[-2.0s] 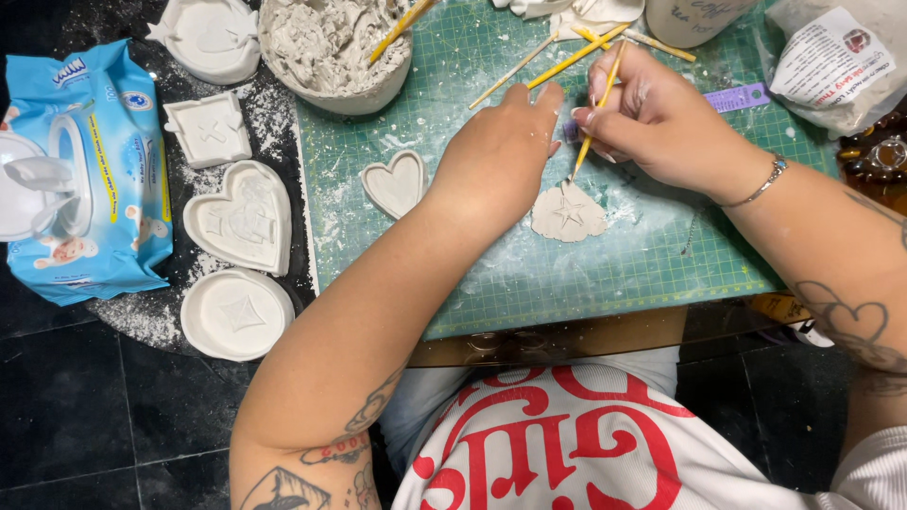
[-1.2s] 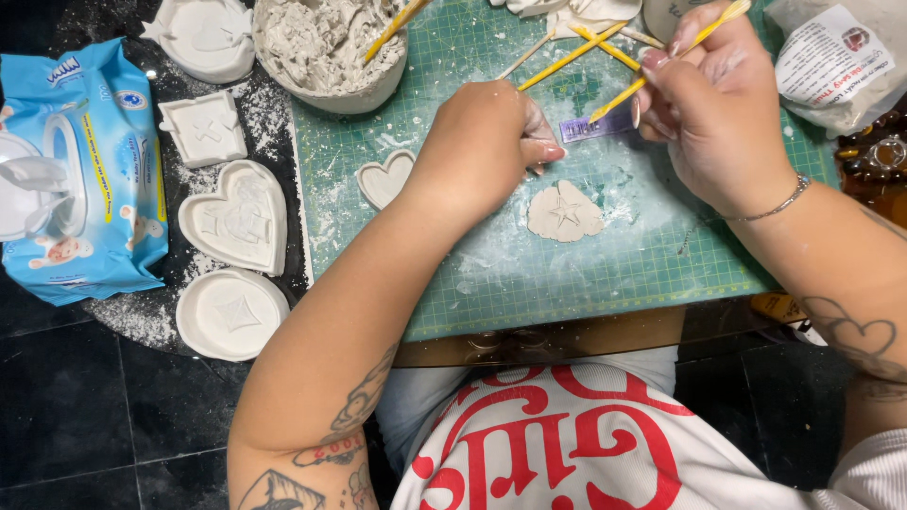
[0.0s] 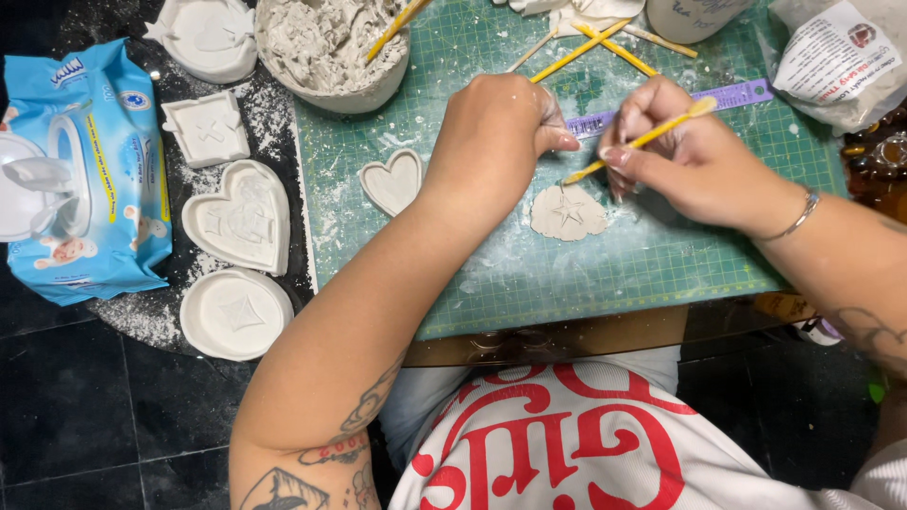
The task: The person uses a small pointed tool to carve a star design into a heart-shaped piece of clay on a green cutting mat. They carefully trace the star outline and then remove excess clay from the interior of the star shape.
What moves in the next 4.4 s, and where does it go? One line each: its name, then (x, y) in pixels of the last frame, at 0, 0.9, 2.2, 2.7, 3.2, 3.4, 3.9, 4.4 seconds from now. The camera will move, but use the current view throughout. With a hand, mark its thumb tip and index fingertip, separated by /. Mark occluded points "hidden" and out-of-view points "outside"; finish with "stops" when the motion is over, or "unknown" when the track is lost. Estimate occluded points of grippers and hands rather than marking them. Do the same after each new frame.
yellow sculpting tool: (639, 142) (579, 126) (567, 136) (561, 137) (561, 135) (561, 134) (563, 126) (591, 84)
left hand: (577, 146)/(524, 150) (512, 125)/(532, 134) (519, 123)/(529, 128) (509, 129)/(538, 135) (515, 130)/(535, 133) (510, 129)/(535, 133) (515, 123)/(531, 129) (505, 127)/(532, 130)
right hand: (609, 160)/(635, 143) (564, 145)/(579, 132) (555, 160)/(561, 146) (554, 160)/(562, 145) (551, 157)/(557, 142) (552, 156)/(558, 141) (551, 149)/(556, 131) (573, 92)/(577, 92)

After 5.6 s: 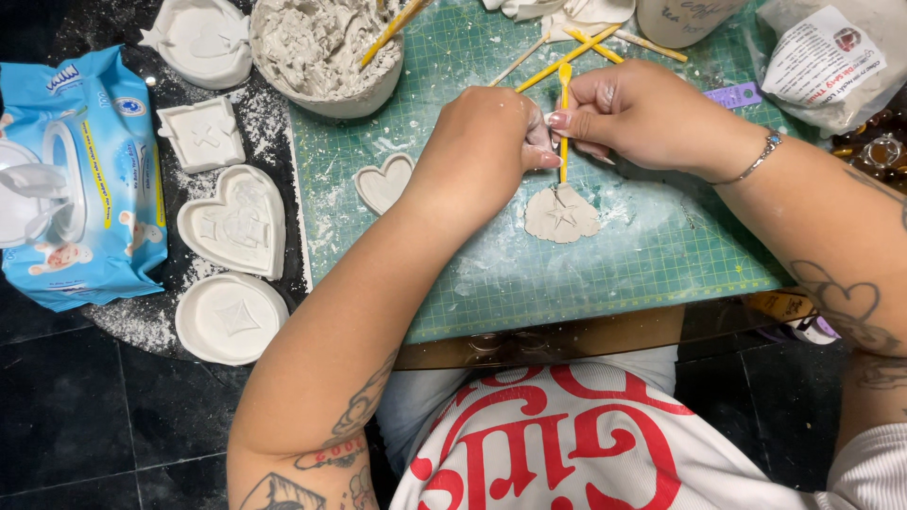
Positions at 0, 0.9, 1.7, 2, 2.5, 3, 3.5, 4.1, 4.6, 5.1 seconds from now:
yellow sculpting tool: (564, 123) (624, 91) (643, 172) (640, 177) (639, 180) (627, 174) (628, 176) (629, 178) (636, 175) (675, 154)
left hand: (553, 165)/(538, 165) (575, 197)/(557, 176) (576, 191)/(563, 179) stops
right hand: (548, 119)/(588, 149) (614, 81)/(622, 98) (627, 179)/(660, 159) (619, 186)/(655, 172) (616, 191)/(649, 175) (610, 195)/(635, 169) (604, 194)/(636, 173) (608, 194)/(641, 175) (614, 190)/(650, 170) (648, 164)/(691, 148)

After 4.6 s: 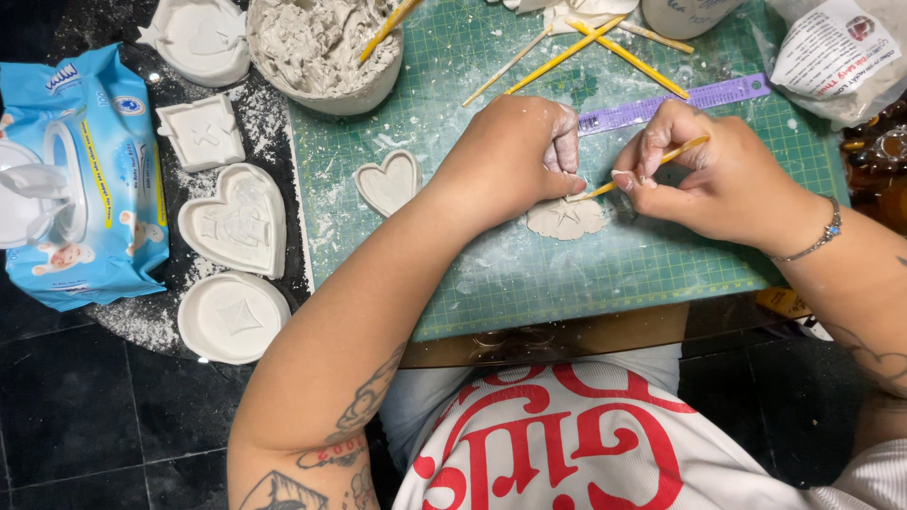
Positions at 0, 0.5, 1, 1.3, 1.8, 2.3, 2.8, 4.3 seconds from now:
yellow sculpting tool: (641, 170) (681, 149) (716, 96) (707, 94) (645, 130) (636, 138) (624, 145) (644, 142)
small gray clay scrap: hidden (571, 194) (576, 195) (585, 151) (586, 75) (568, 71) (534, 86) (512, 97)
left hand: (577, 189)/(565, 177) (577, 193)/(566, 178) (579, 197)/(570, 181) (598, 162)/(582, 150) (577, 55)/(607, 47) (560, 46)/(586, 30) (546, 35)/(566, 25) (515, 26)/(537, 55)
right hand: (618, 186)/(655, 165) (654, 159)/(698, 142) (689, 96)/(739, 72) (682, 99)/(719, 72) (624, 142)/(653, 118) (617, 151)/(646, 129) (605, 154)/(633, 138) (647, 141)/(643, 139)

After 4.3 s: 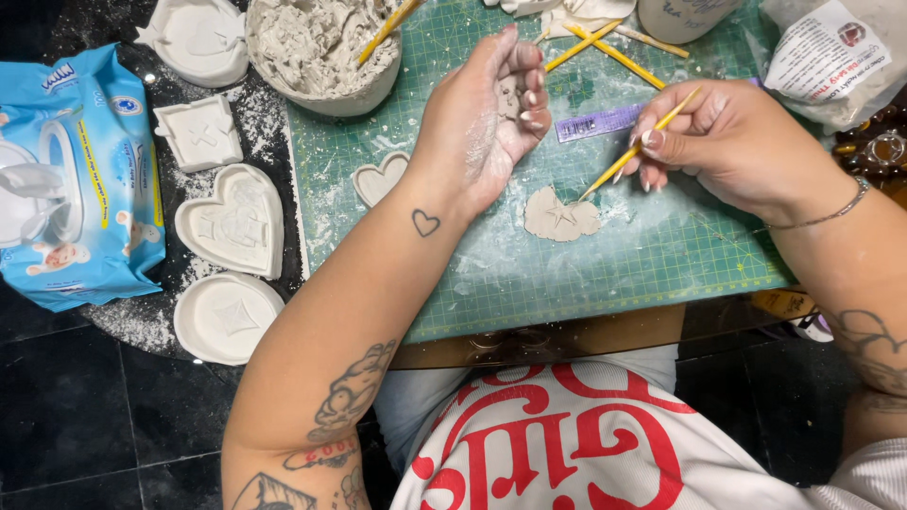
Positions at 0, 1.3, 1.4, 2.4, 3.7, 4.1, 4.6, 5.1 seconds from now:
yellow sculpting tool: (639, 144) (633, 163) (633, 163) (631, 160) (623, 153) (618, 148) (629, 143) (626, 150)
left hand: (512, 30)/(533, 59) (522, 35)/(548, 9) (526, 36)/(549, 10) stops
right hand: (642, 144)/(638, 141) (618, 168)/(648, 150) (616, 168)/(647, 152) (615, 167)/(646, 147) (605, 160)/(634, 139) (603, 153)/(630, 131) (615, 139)/(643, 127) (609, 148)/(642, 135)

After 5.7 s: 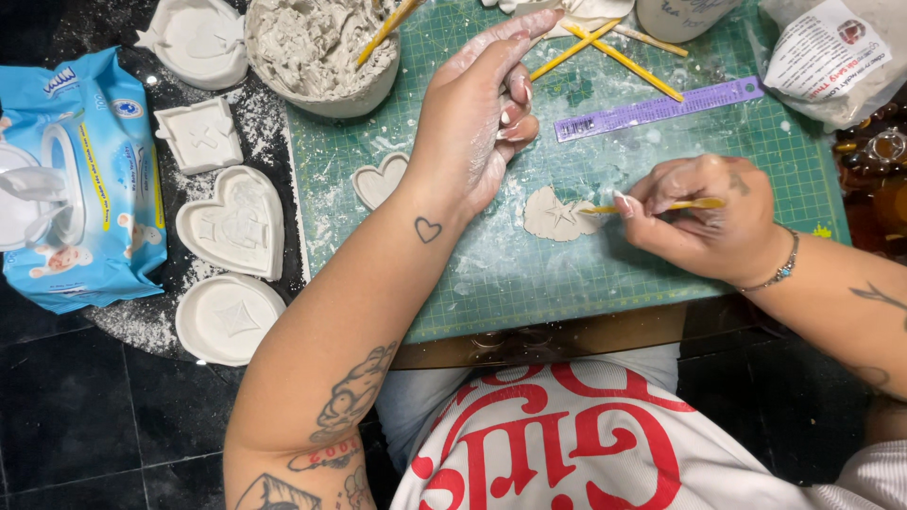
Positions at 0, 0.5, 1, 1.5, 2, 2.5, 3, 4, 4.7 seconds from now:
yellow sculpting tool: (652, 207) (631, 230) (628, 230) (623, 239) (634, 243) (648, 248) (667, 126) (615, 134) (612, 147)
left hand: (527, 38)/(551, 12) (525, 34)/(549, 11) (523, 35)/(549, 9) (522, 35)/(549, 9) (521, 37)/(548, 8) (524, 34)/(547, 8) (525, 34)/(552, 10) (536, 31)/(562, 12) (540, 39)/(568, 23)
right hand: (618, 210)/(665, 206) (601, 230)/(644, 233) (599, 229)/(634, 234) (601, 243)/(627, 248) (611, 247)/(638, 251) (627, 250)/(654, 254) (663, 115)/(673, 126) (609, 130)/(618, 93) (605, 145)/(616, 120)

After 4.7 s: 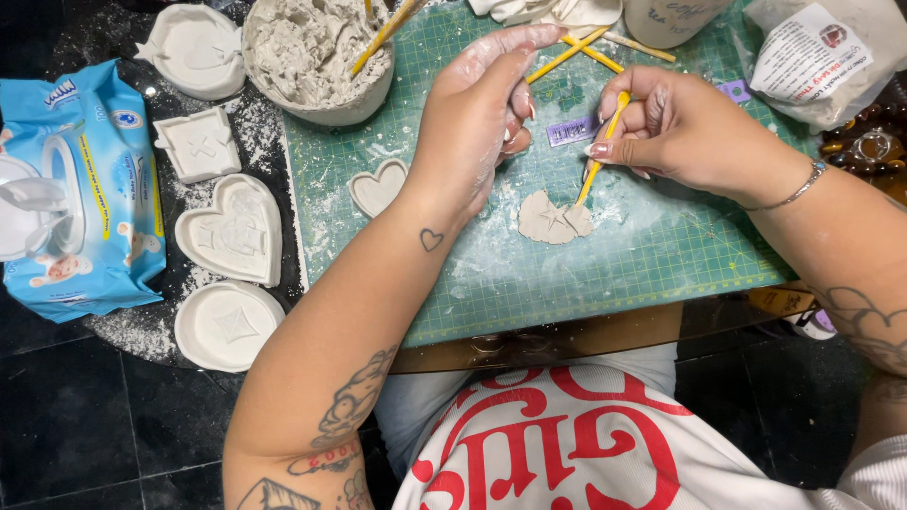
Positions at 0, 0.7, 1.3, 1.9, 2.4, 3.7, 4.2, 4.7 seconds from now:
yellow sculpting tool: (602, 152) (605, 158) (663, 74) (608, 148) (604, 152) (669, 90) (627, 129) (617, 154)
small gray clay scrap: (580, 220) (584, 225) (585, 172) (507, 84) (509, 89) hidden (517, 102) hidden
left hand: (528, 49)/(556, 33) (593, 190)/(574, 185) (608, 133)/(580, 184) (507, 23)/(547, 53) (517, 27)/(551, 60) (607, 117)/(618, 138) (530, 33)/(565, 74) (526, 51)/(546, 25)
right hand: (596, 150)/(605, 126) (599, 157)/(608, 134) (664, 62)/(703, 40) (604, 144)/(624, 115) (600, 150)/(624, 124) (684, 73)/(745, 59) (622, 119)/(637, 88) (610, 148)/(617, 121)

